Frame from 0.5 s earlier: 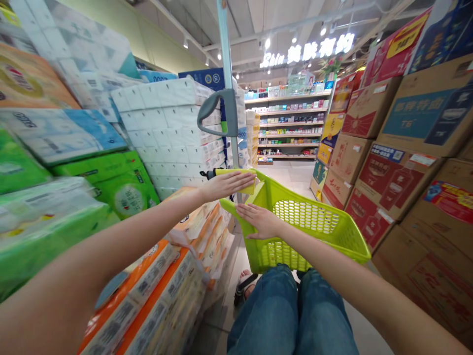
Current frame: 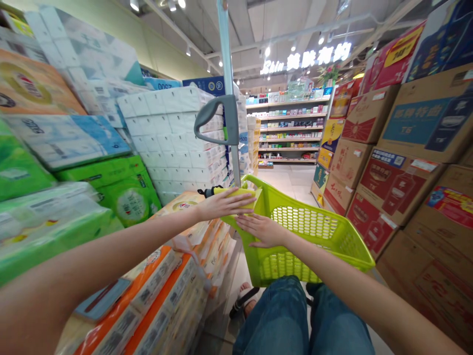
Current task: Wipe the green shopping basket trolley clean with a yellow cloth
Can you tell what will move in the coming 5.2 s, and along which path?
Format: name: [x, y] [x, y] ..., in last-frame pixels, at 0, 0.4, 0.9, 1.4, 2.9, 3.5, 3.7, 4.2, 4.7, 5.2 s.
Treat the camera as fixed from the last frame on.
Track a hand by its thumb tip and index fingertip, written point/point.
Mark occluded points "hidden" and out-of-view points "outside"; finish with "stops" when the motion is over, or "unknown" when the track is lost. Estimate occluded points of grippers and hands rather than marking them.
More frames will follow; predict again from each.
yellow cloth with black trim: [234, 199] [228, 156] [231, 186] [228, 170] [232, 203] [228, 150] [228, 160] [234, 199] [228, 154] [234, 203]
left hand: [233, 208]/[253, 211] [226, 169]/[251, 163] [230, 193]/[251, 195] [229, 181]/[252, 179] [233, 210]/[252, 212] [231, 161]/[249, 154] [230, 169]/[252, 166] [233, 206]/[253, 210] [231, 166]/[252, 159] [234, 212]/[253, 213]

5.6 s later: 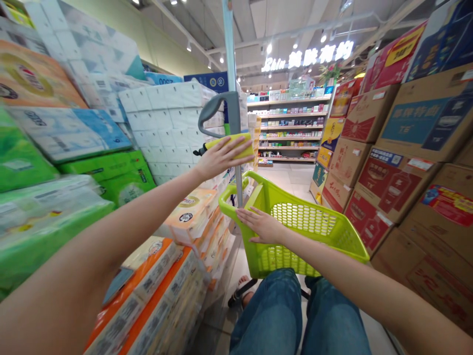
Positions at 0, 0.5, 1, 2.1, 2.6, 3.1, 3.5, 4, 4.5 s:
yellow cloth with black trim: [230, 149] [233, 183] [230, 147] [231, 149] [232, 160] [235, 169] [232, 147] [235, 199] [232, 148]
left hand: [230, 160]/[253, 157] [233, 191]/[253, 190] [230, 157]/[250, 151] [231, 159]/[255, 155] [232, 169]/[255, 164] [232, 176]/[257, 178] [232, 159]/[256, 155] [234, 209]/[253, 212] [232, 158]/[255, 153]

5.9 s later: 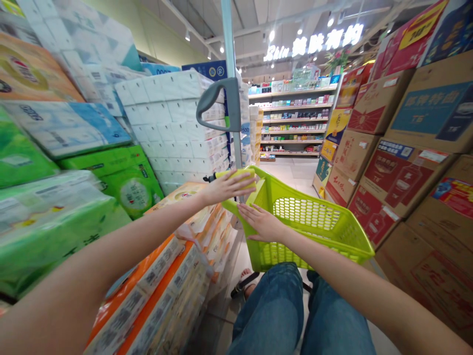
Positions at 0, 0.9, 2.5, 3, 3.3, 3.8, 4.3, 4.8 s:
yellow cloth with black trim: [236, 181] [235, 148] hidden hidden hidden [281, 234] [283, 253] [283, 262]
green shopping basket trolley: [298, 223] [299, 223] [291, 227] [289, 222] [289, 221] [290, 217] stops
left hand: [234, 189]/[255, 190] [233, 159]/[255, 150] [268, 227]/[263, 218] [268, 228]/[264, 218] [267, 227]/[266, 216] [277, 240]/[279, 226] [280, 257]/[277, 228] [274, 245]/[275, 237]

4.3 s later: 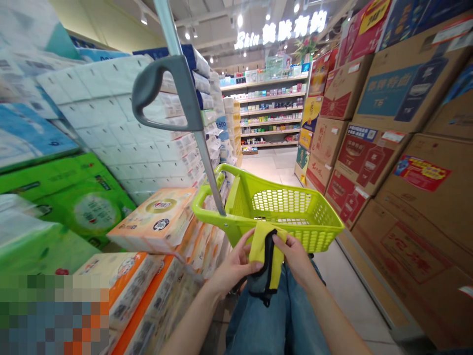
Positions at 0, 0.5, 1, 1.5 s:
yellow cloth with black trim: [266, 256] [267, 266] [266, 262] [258, 274]
left hand: [262, 263]/[258, 229] [256, 249]/[257, 238] [256, 263]/[255, 248] [242, 260]/[244, 247]
right hand: [272, 236]/[265, 235] [266, 245]/[264, 244] [263, 249]/[270, 238] [263, 267]/[272, 267]

